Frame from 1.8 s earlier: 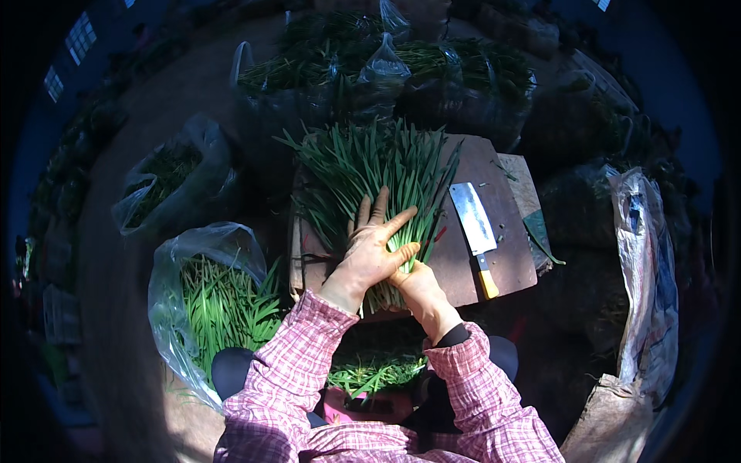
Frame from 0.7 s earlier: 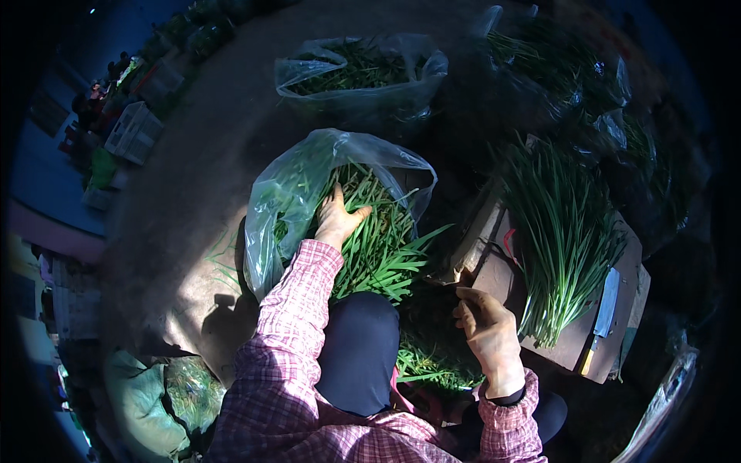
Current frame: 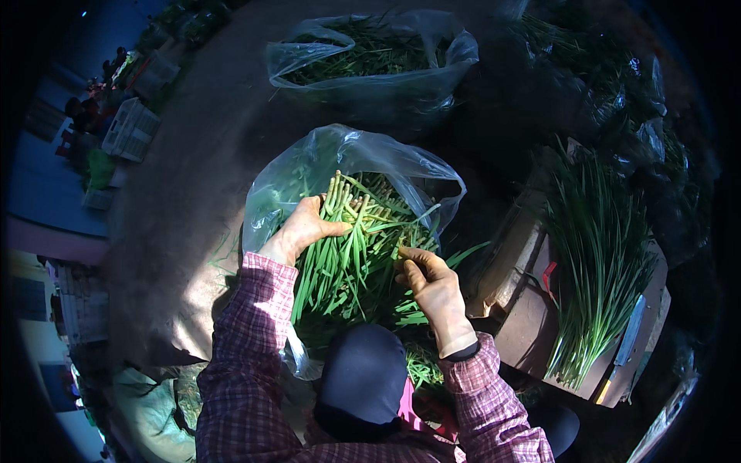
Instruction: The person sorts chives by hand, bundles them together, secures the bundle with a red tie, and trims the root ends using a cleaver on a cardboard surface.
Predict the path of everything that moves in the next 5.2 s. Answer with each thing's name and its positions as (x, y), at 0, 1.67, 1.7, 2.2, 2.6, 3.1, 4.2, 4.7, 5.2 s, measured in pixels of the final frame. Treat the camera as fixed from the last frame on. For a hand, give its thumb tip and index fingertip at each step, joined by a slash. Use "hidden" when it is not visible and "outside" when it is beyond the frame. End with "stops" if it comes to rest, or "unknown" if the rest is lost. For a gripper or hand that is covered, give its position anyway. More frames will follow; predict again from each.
bunch of green chives: (338, 243) (400, 267) (413, 258) (428, 323) (458, 360) (632, 328) (519, 262) (386, 400) (367, 413)
left hand: (348, 227)/(349, 206) (308, 246)/(303, 229) (306, 248)/(297, 230) (410, 336)/(443, 347) (441, 429)/(450, 382) (567, 404)/(603, 331) (532, 317)/(543, 290) (419, 406)/(414, 372) (387, 426)/(367, 403)
right hand: (407, 263)/(403, 249) (446, 180)/(434, 170) (496, 158)/(476, 148) (404, 409)/(393, 394) (453, 418)/(449, 370) (582, 394)/(594, 354) (592, 430)/(592, 367) (520, 385)/(517, 379) (521, 378)/(508, 379)

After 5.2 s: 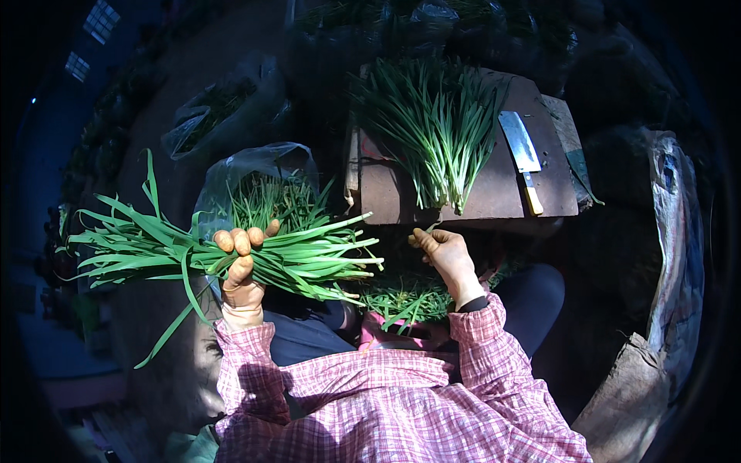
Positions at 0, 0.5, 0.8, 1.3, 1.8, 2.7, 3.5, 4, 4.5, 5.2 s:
bunch of green chives: (232, 252) (241, 261) (244, 244) (249, 235) (263, 233) (261, 225) (260, 228) (251, 232) (253, 234) (265, 249)
left hand: (253, 264)/(230, 247) (277, 271)/(255, 258) (255, 244)/(238, 228) (234, 221)/(224, 213) (248, 213)/(242, 206) (241, 209)/(237, 206) (243, 211)/(238, 207) (235, 214)/(228, 212) (258, 224)/(246, 213) (253, 233)/(248, 223)
right hand: (414, 231)/(413, 242) (395, 235)/(391, 238) (419, 229)/(418, 232) (390, 240)/(388, 230) (377, 233)/(373, 234) (392, 240)/(389, 245) (398, 233)/(386, 233) (423, 252)/(415, 257) (347, 252)/(351, 241) (356, 243)/(358, 246)

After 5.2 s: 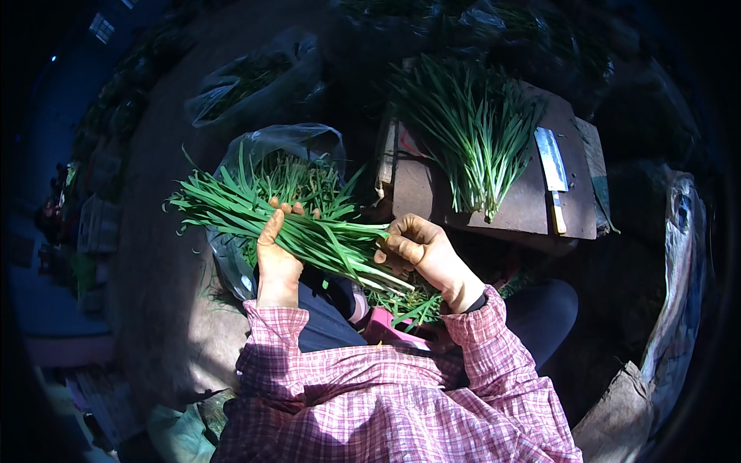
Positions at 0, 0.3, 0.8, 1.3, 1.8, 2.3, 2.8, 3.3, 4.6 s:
bunch of green chives: (289, 231) (265, 227) (266, 222) (273, 226) (262, 234) (253, 243) (270, 249) (271, 243) (298, 222)
left hand: (278, 213)/(274, 201) (248, 212)/(243, 201) (267, 208)/(257, 198) (266, 214)/(263, 199) (253, 230)/(237, 213) (258, 255)/(238, 241) (252, 261)/(234, 250) (251, 245)/(239, 230) (265, 201)/(266, 196)
right hand: (390, 238)/(391, 241) (441, 241)/(433, 225) (375, 245)/(392, 225) (394, 254)/(399, 257) (399, 233)/(398, 236) (411, 224)/(409, 210) (456, 252)/(447, 227) (445, 270)/(441, 280) (502, 271)/(504, 271)

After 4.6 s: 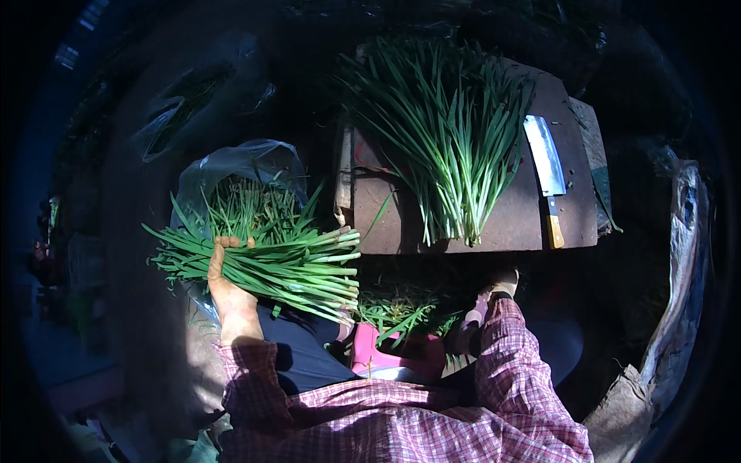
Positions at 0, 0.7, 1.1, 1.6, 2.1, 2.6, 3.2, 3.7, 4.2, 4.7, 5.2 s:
bunch of green chives: (255, 264) (262, 261) (250, 298) (216, 294) (248, 276) (246, 273) (243, 272) (239, 274) (223, 302) (213, 306) (201, 290)
red cloth rag: hidden (439, 316) (377, 318) (399, 305) (392, 310) (406, 294) (409, 286) (376, 289) (346, 309) (345, 334) (399, 287)
left hand: (216, 249)/(216, 243) (233, 237)/(235, 229) (217, 276)/(225, 264) (176, 278)/(183, 267) (212, 255)/(221, 249) (212, 255)/(219, 250) (202, 255)/(211, 250) (192, 260)/(200, 266) (169, 291)/(176, 290) (166, 294)/(176, 295) (156, 271)/(161, 270)
right hand: (492, 265)/(494, 264) (446, 328)/(449, 302) (386, 308)/(385, 286) (402, 284)/(401, 268) (405, 284)/(396, 275) (405, 274)/(404, 257) (385, 288)/(380, 278) (356, 299)/(356, 285) (340, 324)/(333, 310) (375, 325)/(371, 304) (388, 305)/(387, 292)

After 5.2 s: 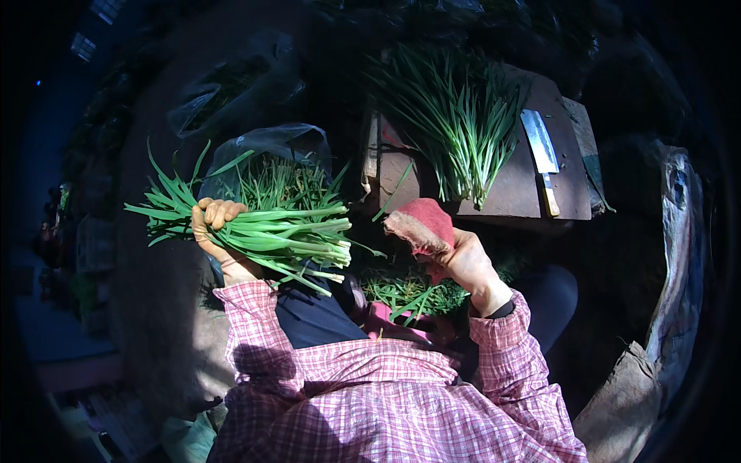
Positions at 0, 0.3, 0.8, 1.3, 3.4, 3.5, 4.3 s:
bunch of green chives: (241, 229) (286, 213) (278, 207) (291, 212) (272, 238) (270, 237) (274, 211)
red cloth rag: (421, 231) (402, 226) (454, 215) (394, 269) stops
left hand: (200, 207)/(207, 206) (232, 193)/(238, 190) (240, 192)/(247, 193) (254, 191)/(261, 192) (236, 223)/(241, 216) (234, 222)/(239, 215) (219, 200)/(227, 201)
right hand: (411, 250)/(409, 242) (371, 249)/(370, 245) (428, 241)/(429, 231) (422, 207)/(420, 203) (450, 201)/(444, 202) (443, 207)/(437, 201) (394, 252)/(401, 217)

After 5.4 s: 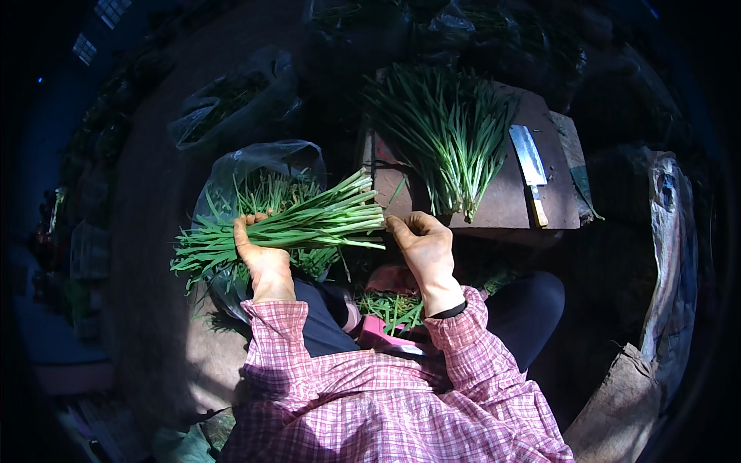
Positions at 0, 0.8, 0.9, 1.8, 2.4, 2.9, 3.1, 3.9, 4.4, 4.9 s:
bunch of green chives: (284, 229) (306, 215) (318, 214) (325, 230) (313, 202) (265, 133) (186, 183) (317, 235) (329, 221) (333, 234)
left hand: (236, 217)/(246, 219) (255, 207)/(265, 209) (273, 207)/(285, 207) (341, 233)/(381, 230) (347, 257)/(394, 250) (366, 306)/(396, 298) (296, 283)/(377, 271) (332, 264)/(357, 252) (358, 249)/(366, 237) (363, 262)/(379, 256)
right hand: (393, 217)/(399, 219) (395, 220)/(395, 181) (414, 184)/(417, 147) (334, 308)/(295, 283) (365, 80)/(353, 75) (242, 1)/outside (222, 228)/(181, 205) (410, 274)/(403, 260) (359, 305)/(381, 263) (376, 291)/(392, 254)

